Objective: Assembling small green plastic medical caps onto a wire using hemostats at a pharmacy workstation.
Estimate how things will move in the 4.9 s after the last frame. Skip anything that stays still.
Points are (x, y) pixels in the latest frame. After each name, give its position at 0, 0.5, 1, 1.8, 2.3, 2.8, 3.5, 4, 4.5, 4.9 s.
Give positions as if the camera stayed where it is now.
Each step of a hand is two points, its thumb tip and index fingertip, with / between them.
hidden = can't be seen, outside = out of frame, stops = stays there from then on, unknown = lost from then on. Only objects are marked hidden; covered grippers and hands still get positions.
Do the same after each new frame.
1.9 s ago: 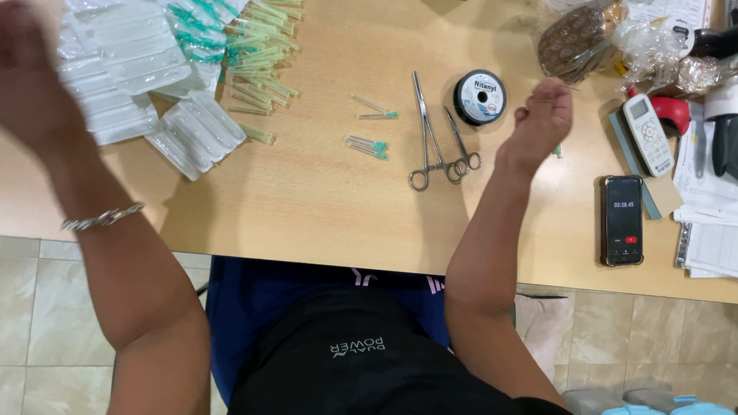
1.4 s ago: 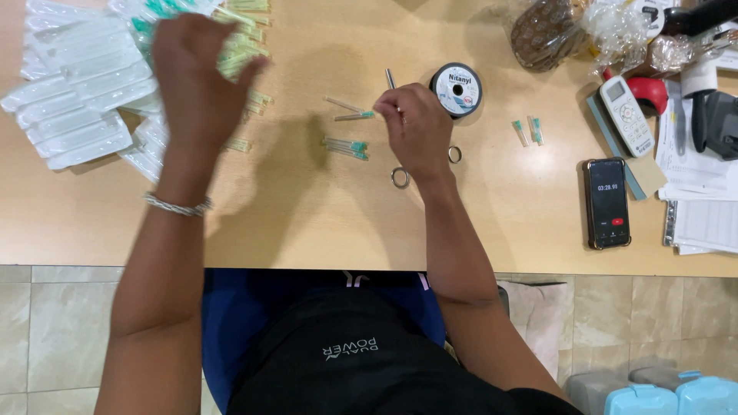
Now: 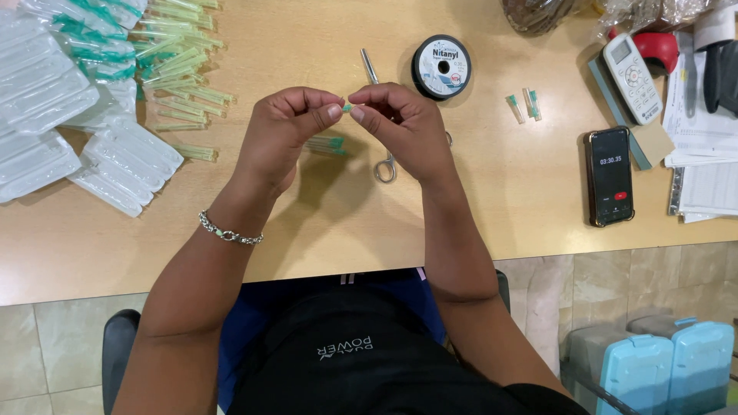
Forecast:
left hand: (348, 110)/(344, 103) (355, 123)/(353, 121) (348, 133)/(351, 127) (350, 133)/(350, 134) (351, 134)/(348, 137) (352, 135)/(347, 140) stops
right hand: (353, 110)/(356, 98) (349, 105)/(353, 108) (370, 100)/(361, 99) (355, 112)/(359, 118) (355, 114)/(354, 120) (357, 111)/(357, 117) stops

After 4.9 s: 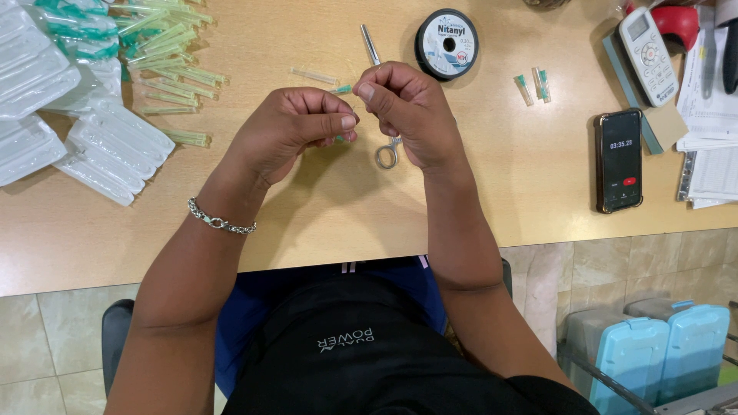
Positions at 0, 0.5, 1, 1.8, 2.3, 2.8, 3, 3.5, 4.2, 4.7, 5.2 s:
long steel hemostat: (385, 98) (385, 98) (397, 125) (422, 114) (365, 144) (364, 142) (362, 142) (363, 142) (367, 144) stops
thin needle-like wire: (355, 110) (340, 96) (316, 73) (318, 73) (345, 100) (353, 110) (352, 111) stops
left hand: (355, 123)/(352, 126) (343, 108)/(339, 104) (320, 81)/(320, 79) (318, 81)/(319, 82) (347, 107)/(345, 103) (355, 117)/(352, 114) (354, 118)/(351, 115) (356, 121)/(353, 116) (354, 122)/(353, 115) stops
right hand: (362, 89)/(364, 93) (389, 134)/(399, 135) (407, 181)/(434, 143) (403, 182)/(427, 163) (399, 224)/(349, 205) (413, 216)/(350, 206) (416, 214)/(352, 207) (423, 206)/(360, 211) (431, 198)/(372, 216) (386, 195)/(384, 218) (385, 198)/(389, 221)

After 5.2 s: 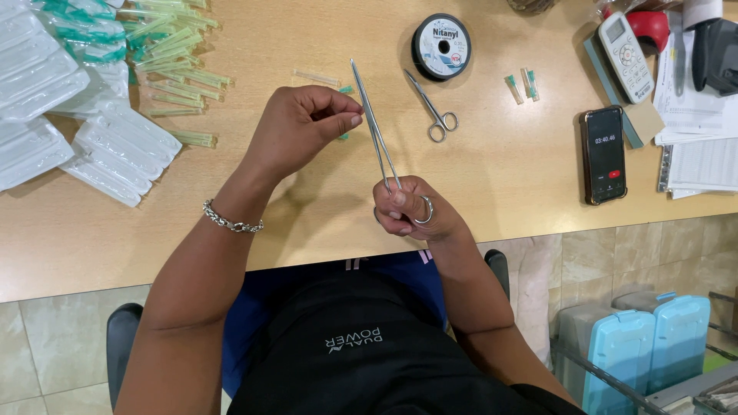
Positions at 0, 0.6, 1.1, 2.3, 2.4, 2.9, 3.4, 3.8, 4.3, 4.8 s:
long steel hemostat: (378, 138) (377, 147) (375, 140) (529, 139) (490, 157) (369, 122) stops
thin needle-like wire: (362, 112) (343, 83) (347, 86) (312, 57) (317, 62) (337, 80) (348, 93) stops
left hand: (360, 119)/(361, 113) (342, 93)/(346, 91) (346, 96)/(351, 94) (314, 66)/(318, 63) (319, 70)/(323, 66) (336, 87)/(341, 87) (347, 100)/(349, 100) stops
right hand: (392, 189)/(396, 213) (415, 228)/(381, 219) (417, 206)/(376, 219) (500, 218)/(492, 208) (524, 243)/(475, 236) (427, 176)/(376, 199) (439, 164)/(383, 198) (435, 164)/(384, 198) (415, 175)/(390, 198) (436, 166)/(385, 199)

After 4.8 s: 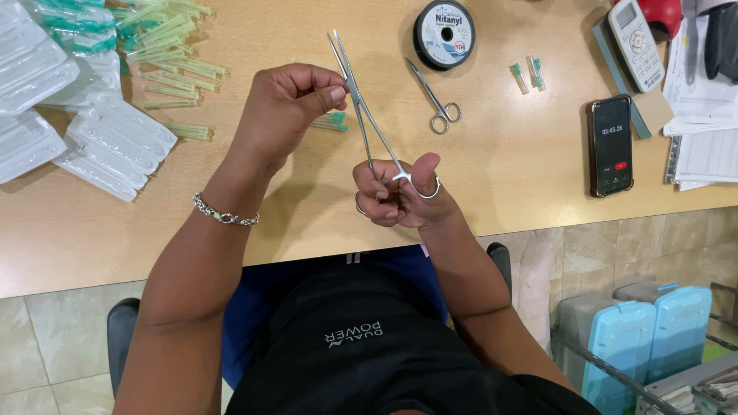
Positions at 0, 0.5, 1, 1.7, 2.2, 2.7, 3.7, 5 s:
long steel hemostat: (363, 114) (363, 114) (364, 113) (364, 119) (351, 99) stops
thin needle-like wire: (346, 84) (346, 85) (347, 85) (347, 88) (280, 36) (291, 42) (292, 48) (290, 50)
left hand: (343, 93)/(346, 88) (345, 95)/(346, 87) (344, 95)/(347, 87) (344, 96)/(346, 96) (281, 45)/(281, 43) (295, 49)/(295, 50) (290, 58)/(290, 59) (291, 58)/(289, 64)
right hand: (438, 160)/(386, 194) (431, 164)/(390, 194) (436, 161)/(390, 195) (434, 173)/(376, 200) (393, 172)/(387, 154) (395, 173)/(399, 158) (381, 172)/(400, 152) (371, 170)/(401, 152)

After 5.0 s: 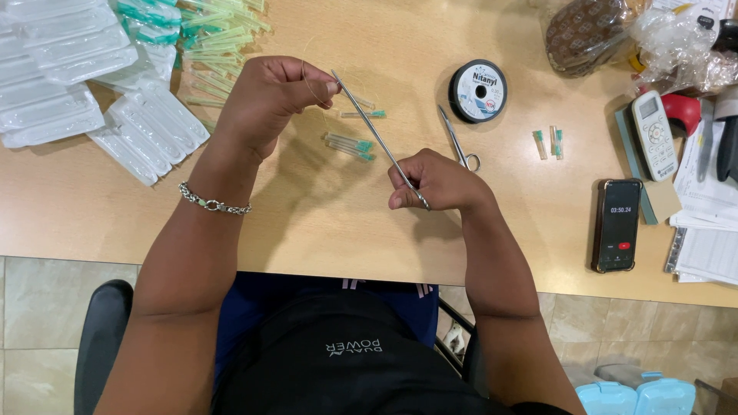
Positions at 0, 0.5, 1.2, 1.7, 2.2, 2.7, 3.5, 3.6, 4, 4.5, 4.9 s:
long steel hemostat: (379, 138) (415, 139) (446, 168) (458, 165) stops
thin needle-like wire: (337, 83) (319, 63) (336, 70) (377, 116) (385, 133) (385, 131) (385, 132) (367, 99) (383, 131) (388, 141) (389, 136)
left hand: (336, 90)/(333, 94) (318, 71)/(314, 67) (337, 73)/(339, 70) (373, 118)/(368, 123) (380, 143)/(380, 139) (378, 138)/(385, 130) (377, 144)/(391, 125) (370, 122)/(379, 97) (375, 143)/(388, 122) (380, 154)/(395, 134) (378, 147)/(392, 129)
right hand: (387, 205)/(418, 194) (414, 220)/(429, 195) (456, 212)/(472, 189) (393, 102)/(379, 99) (410, 120)/(397, 126) (399, 115)/(395, 117) (404, 121)/(397, 124) (391, 129)/(384, 132) (406, 120)/(400, 123) (419, 115)/(406, 117) (412, 116)/(405, 121)

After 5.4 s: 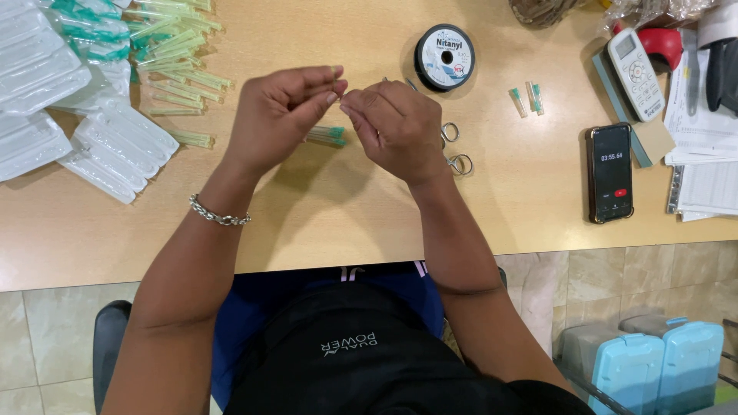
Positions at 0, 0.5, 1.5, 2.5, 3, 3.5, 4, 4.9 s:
thin needle-like wire: (334, 83) (347, 107) (330, 82) (342, 102) (343, 107) (336, 92) (335, 89) (357, 128)
left hand: (336, 95)/(340, 76) (349, 119)/(352, 105) (338, 93)/(338, 78) (349, 117)/(351, 101) (345, 125)/(352, 107) (342, 107)/(344, 91) (341, 102)/(342, 85) (356, 141)/(363, 130)
right hand: (350, 97)/(346, 102) (367, 83)/(364, 88) (345, 93)/(346, 99) (371, 89)/(363, 61) (366, 90)/(363, 89) (360, 94)/(356, 99) (349, 98)/(351, 106) (373, 88)/(371, 95)

